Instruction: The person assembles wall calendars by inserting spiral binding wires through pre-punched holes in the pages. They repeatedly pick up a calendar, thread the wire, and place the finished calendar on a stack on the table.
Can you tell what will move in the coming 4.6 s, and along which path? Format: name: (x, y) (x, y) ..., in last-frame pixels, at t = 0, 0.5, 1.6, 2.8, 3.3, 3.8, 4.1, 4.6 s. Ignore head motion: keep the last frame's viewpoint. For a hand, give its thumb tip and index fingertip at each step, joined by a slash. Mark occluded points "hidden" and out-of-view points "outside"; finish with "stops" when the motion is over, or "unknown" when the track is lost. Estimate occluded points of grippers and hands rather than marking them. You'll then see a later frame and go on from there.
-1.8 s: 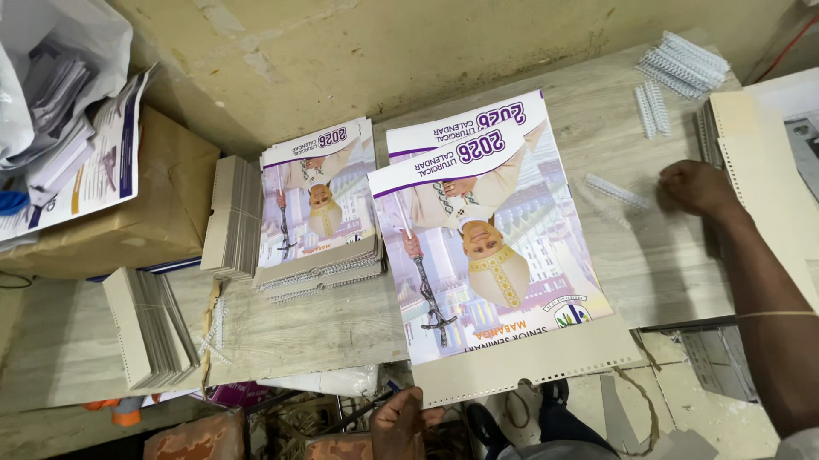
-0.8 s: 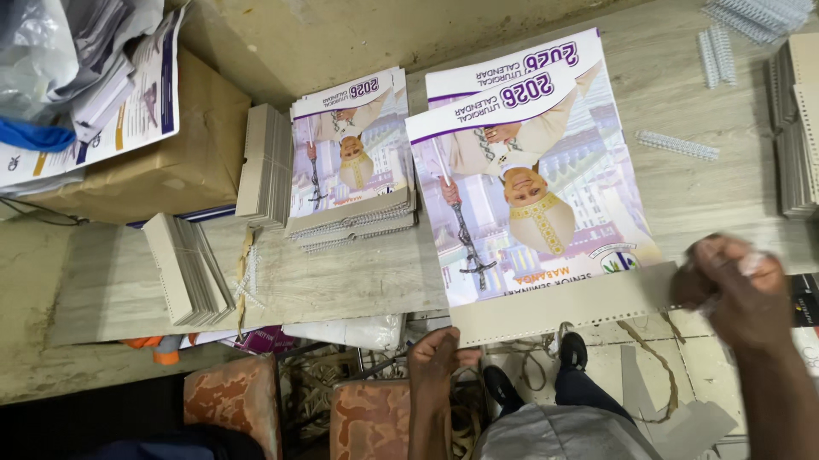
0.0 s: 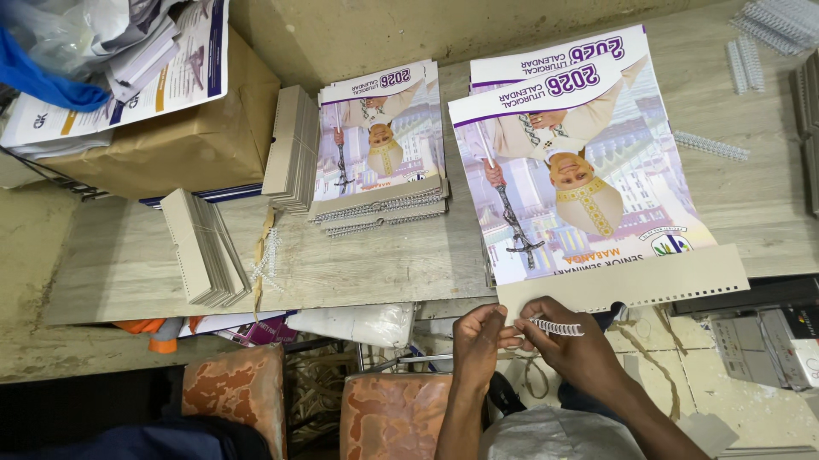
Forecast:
2026 calendar with cardboard header strip: (582, 185) (580, 187) (565, 180) (560, 183) (558, 184) (560, 175) stops
white spiral binding wire: (555, 327) (574, 318) (552, 311) (551, 306) (550, 304) (537, 305) (533, 305) (527, 308)
white spiral binding wire: (710, 146) (710, 146) (710, 146) (710, 146) (710, 146) (710, 146) (693, 138) (709, 144)
tangled white spiral binding wires: (710, 146) (710, 146) (710, 146) (710, 146) (710, 146) (710, 146) (696, 136) (720, 137)
left hand: (505, 316)/(514, 322) (533, 331)/(525, 320) (513, 316)/(505, 319) (508, 317)/(506, 312) (509, 313)/(498, 314) (533, 308)/(547, 325) (529, 304)/(545, 319) (521, 301)/(522, 321)
right hand: (525, 331)/(526, 332) (549, 344)/(601, 370) (574, 317)/(576, 328) (566, 310)/(563, 312) (578, 302)/(575, 308) (577, 314)/(570, 364) (710, 134)/(703, 118) (729, 131)/(729, 125)

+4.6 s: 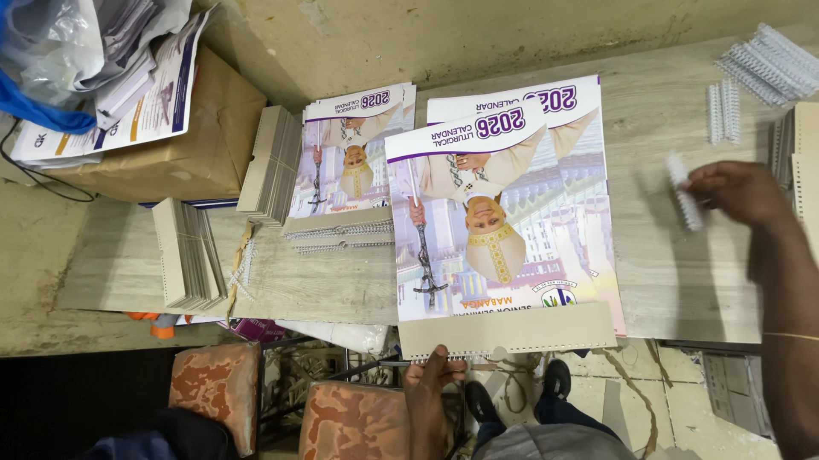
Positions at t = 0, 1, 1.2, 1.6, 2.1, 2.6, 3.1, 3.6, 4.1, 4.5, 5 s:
2026 calendar with cardboard header strip: (493, 230) (493, 231) (496, 228) (499, 230) (494, 231) (494, 226) (476, 248) (361, 241) (352, 166) stops
white spiral binding wire: (448, 359) (445, 354) (446, 353) (449, 352) (445, 348) (447, 347) (406, 352) (316, 321) (314, 233) stops
white spiral binding wire: (685, 192) (532, 354) (537, 351) (563, 348) (550, 344) (550, 343) (506, 371) (377, 322) (363, 225) stops
tangled white spiral binding wires: (685, 192) (708, 184) stops
left hand: (441, 352)/(443, 371) (493, 356)/(516, 363) (493, 356)/(521, 367) (516, 376)/(515, 371) (507, 359)/(515, 362) (511, 357)/(519, 358) (363, 356)/(343, 344) (284, 318)/(286, 331) (279, 225)/(250, 232) (461, 343)/(465, 296) (461, 334)/(456, 309)
right hand: (685, 192)/(685, 186) (553, 374)/(518, 361) (544, 378)/(525, 356) (523, 399)/(575, 426) (579, 351)/(575, 358) (587, 342)/(561, 361) (521, 386)/(499, 422) (381, 323)/(380, 350) (361, 227)/(372, 221) (383, 364)/(392, 370) (450, 389)/(441, 380)

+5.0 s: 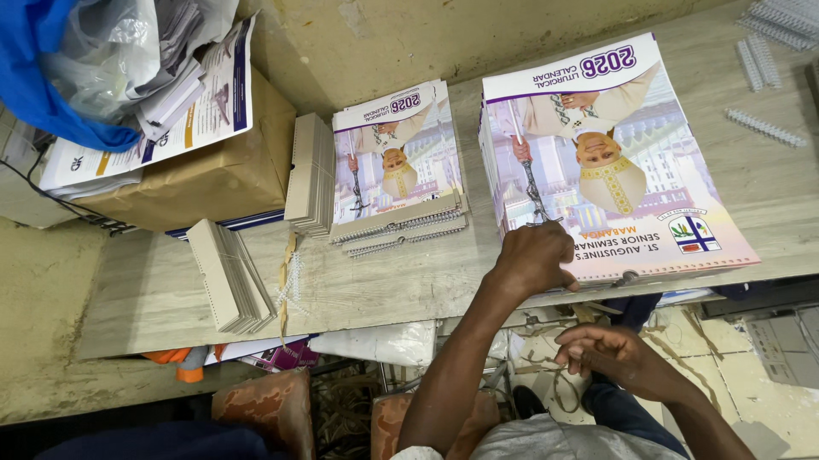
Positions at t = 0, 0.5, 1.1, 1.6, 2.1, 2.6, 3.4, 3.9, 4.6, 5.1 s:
2026 calendar with punched pages: (601, 156) (610, 162) (600, 156) (599, 155) (597, 158) (599, 159) (618, 179) (648, 113) (597, 229) (604, 217)
punched cardboard strip: hidden hidden hidden hidden hidden hidden hidden hidden outside (805, 181)
left hand: (577, 297)/(565, 273) (550, 258)/(553, 261) (643, 262)/(639, 247) (628, 262)/(629, 252) (652, 261)/(633, 262) (616, 252)/(624, 252) (537, 283)/(524, 262) (522, 266)/(514, 248) (524, 355)/(528, 355) (529, 343)/(536, 349)
right hand: (576, 357)/(558, 352) (684, 255)/(657, 232) (679, 262)/(682, 241) (658, 248)/(734, 270) (659, 260)/(721, 276) (754, 126)/(680, 167) (699, 163)/(690, 149) (753, 112)/(746, 85) outside unknown

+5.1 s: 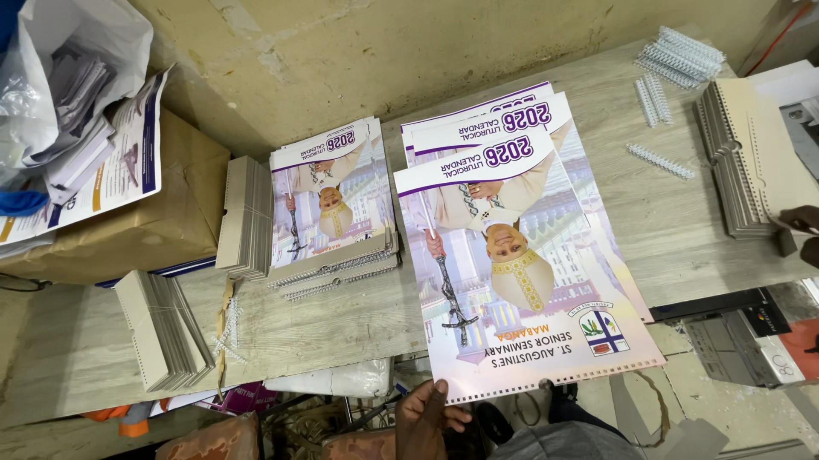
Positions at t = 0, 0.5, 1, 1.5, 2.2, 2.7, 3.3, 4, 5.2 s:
punched cardboard strip: (673, 222) (593, 280) (561, 369) (551, 361) (537, 359) stops
tangled white spiral binding wires: (660, 161) (660, 161) (660, 161) (660, 161) (609, 204) (639, 128) (648, 183) (610, 176) (770, 68)
left hand: (445, 387)/(456, 391) (448, 386)/(453, 407) (440, 394)/(458, 399) (441, 394)/(454, 400) (432, 391)/(443, 391) (430, 393)/(440, 389) (428, 393)/(435, 391) (430, 388)/(443, 389) (429, 393)/(432, 389)

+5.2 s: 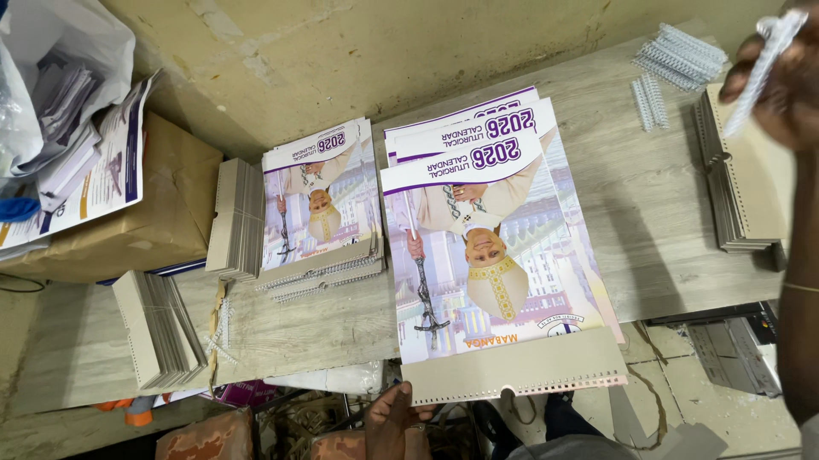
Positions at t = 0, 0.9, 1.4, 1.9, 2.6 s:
tangled white spiral binding wires: (761, 74) (661, 77) (618, 166) (613, 151) (623, 170)
right hand: (787, 50)/outside (664, 112)/(664, 109) (653, 180)/(651, 175) (614, 164)/(632, 161) (642, 171)/(640, 173)

